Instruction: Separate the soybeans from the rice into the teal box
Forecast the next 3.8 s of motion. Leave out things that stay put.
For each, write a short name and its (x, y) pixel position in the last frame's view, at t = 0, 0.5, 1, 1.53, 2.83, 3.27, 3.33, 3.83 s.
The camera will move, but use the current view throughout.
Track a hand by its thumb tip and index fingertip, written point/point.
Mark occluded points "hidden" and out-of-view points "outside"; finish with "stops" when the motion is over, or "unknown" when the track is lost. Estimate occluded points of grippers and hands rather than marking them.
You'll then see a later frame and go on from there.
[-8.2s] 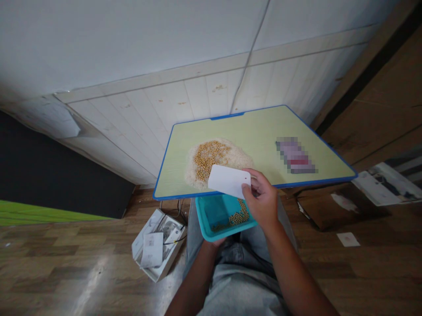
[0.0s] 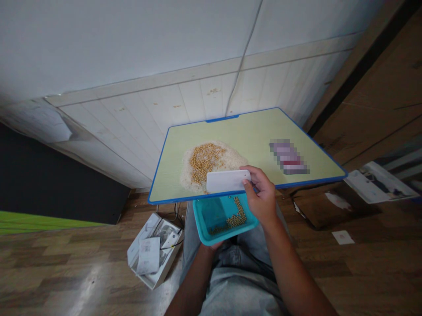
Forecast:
white plastic scraper card: (228, 181) (225, 183) (224, 183) (220, 184) (234, 173) (225, 178) (223, 179) (225, 182)
right hand: (240, 179)/(236, 171) (237, 180)/(232, 173) (237, 183)/(232, 173) (232, 184)/(228, 174) (243, 178)/(242, 168) (234, 183)/(231, 172) stops

